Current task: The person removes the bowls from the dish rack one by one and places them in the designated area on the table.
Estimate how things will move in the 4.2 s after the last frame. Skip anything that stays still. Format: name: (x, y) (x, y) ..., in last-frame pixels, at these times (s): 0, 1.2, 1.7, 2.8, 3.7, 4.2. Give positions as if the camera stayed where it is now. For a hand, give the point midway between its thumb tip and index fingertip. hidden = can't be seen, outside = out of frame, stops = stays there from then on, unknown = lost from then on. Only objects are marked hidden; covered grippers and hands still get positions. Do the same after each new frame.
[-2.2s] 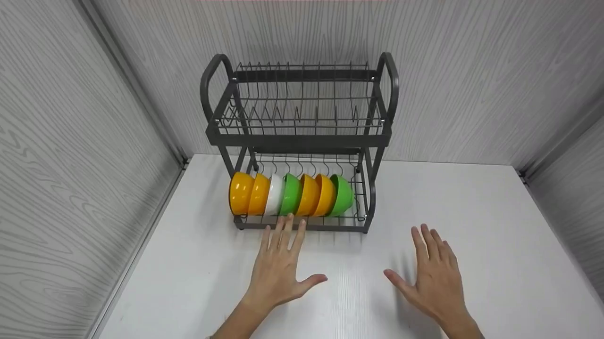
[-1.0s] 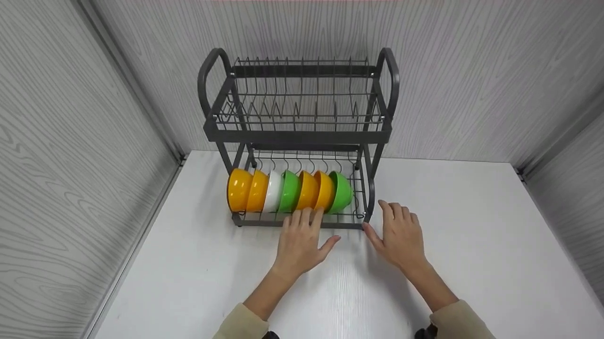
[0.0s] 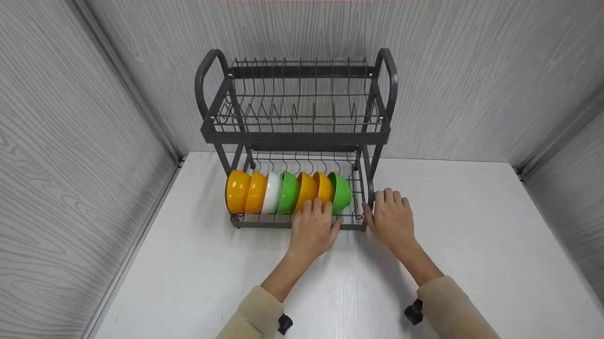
green plastic bowl: (341, 191) (341, 191) (343, 191) (356, 196) (357, 204) (354, 209)
left hand: (330, 208) (331, 197) (333, 194) (347, 194) (352, 207) (349, 215)

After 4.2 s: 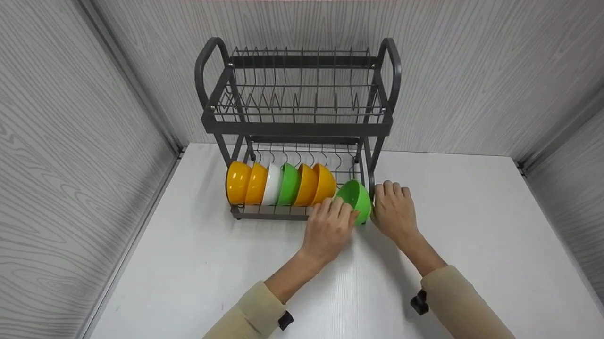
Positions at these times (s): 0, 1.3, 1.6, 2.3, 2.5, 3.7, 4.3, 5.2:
green plastic bowl: (355, 202) (350, 210) (352, 214) (357, 220) (360, 220) (390, 222) (412, 218) (433, 211)
left hand: (349, 207) (343, 223) (344, 226) (346, 233) (347, 232) (340, 218) (331, 211) (331, 210)
right hand: (374, 192) (370, 208) (367, 214) (369, 228) (372, 230) (401, 236) (421, 233) (438, 225)

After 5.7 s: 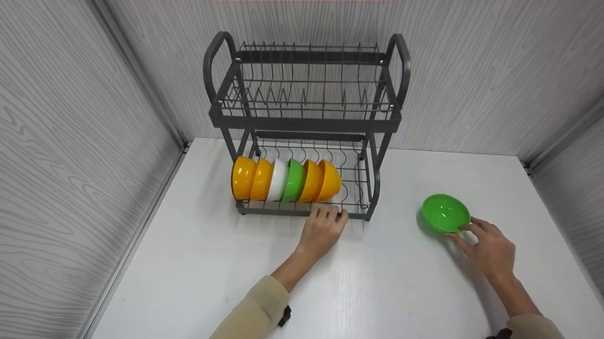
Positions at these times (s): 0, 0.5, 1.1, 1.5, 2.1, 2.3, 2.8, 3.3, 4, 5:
left hand: (336, 208) (336, 207) (336, 208) (336, 208) (335, 208) (336, 208) (336, 208) (336, 207) (340, 208) (320, 194)
right hand: (452, 229) (452, 229) (455, 221) (440, 217) (399, 202) (388, 197) (373, 188) stops

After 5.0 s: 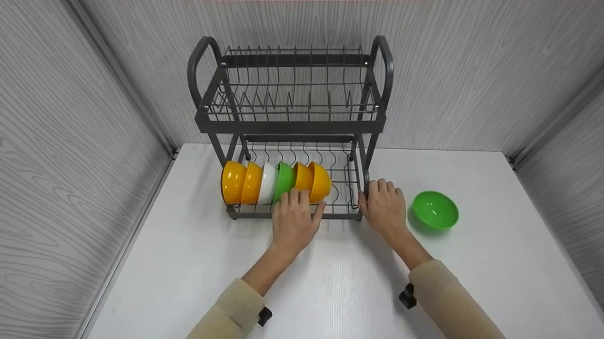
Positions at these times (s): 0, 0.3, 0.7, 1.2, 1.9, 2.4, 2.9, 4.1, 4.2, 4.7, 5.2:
orange plastic bowl: (320, 182) (320, 182) (320, 182) (320, 182) (320, 182) (320, 182) (323, 182) (323, 181) (324, 181) (333, 185) (335, 193)
left hand: (311, 196) (310, 196) (309, 196) (309, 192) (307, 189) (308, 189) (310, 187) (310, 178) (311, 177) (324, 189) (328, 201)

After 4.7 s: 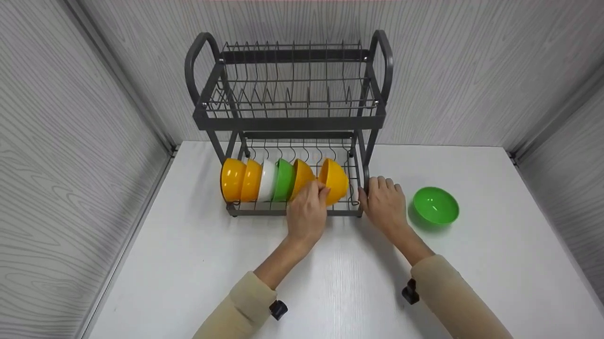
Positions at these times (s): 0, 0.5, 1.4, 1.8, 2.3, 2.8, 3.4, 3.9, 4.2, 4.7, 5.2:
orange plastic bowl: (333, 182) (335, 190) (340, 201) (342, 210) (348, 216) (355, 213) (354, 222) (356, 227) (361, 231) (364, 237) (364, 242)
left hand: (324, 185) (328, 198) (333, 214) (337, 222) (338, 229) (342, 226) (342, 220) (345, 225) (349, 227) (353, 232) (354, 237)
right hand: (363, 185) (362, 186) (364, 192) (361, 207) (360, 219) (368, 225) (370, 233) (365, 227) (364, 226) (360, 232) (360, 239)

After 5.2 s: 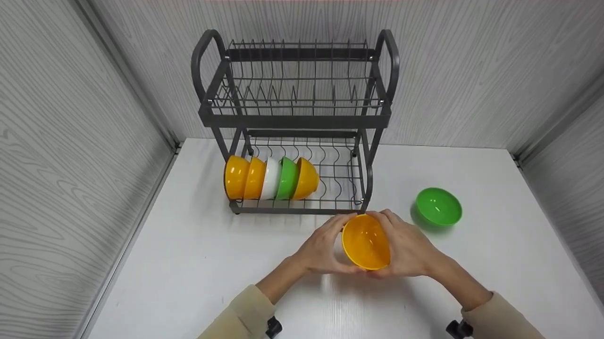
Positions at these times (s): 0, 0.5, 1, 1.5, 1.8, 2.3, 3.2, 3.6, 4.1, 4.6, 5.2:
orange plastic bowl: (366, 242) (377, 240) (400, 245) (426, 252) (438, 252) (445, 254) (447, 259) stops
left hand: (356, 236) (352, 224) (339, 209) (328, 205) stops
right hand: (362, 238) (374, 237) (395, 240) (419, 248) (432, 247) (440, 250) (440, 254) (441, 252) (429, 237) (401, 211) (375, 191)

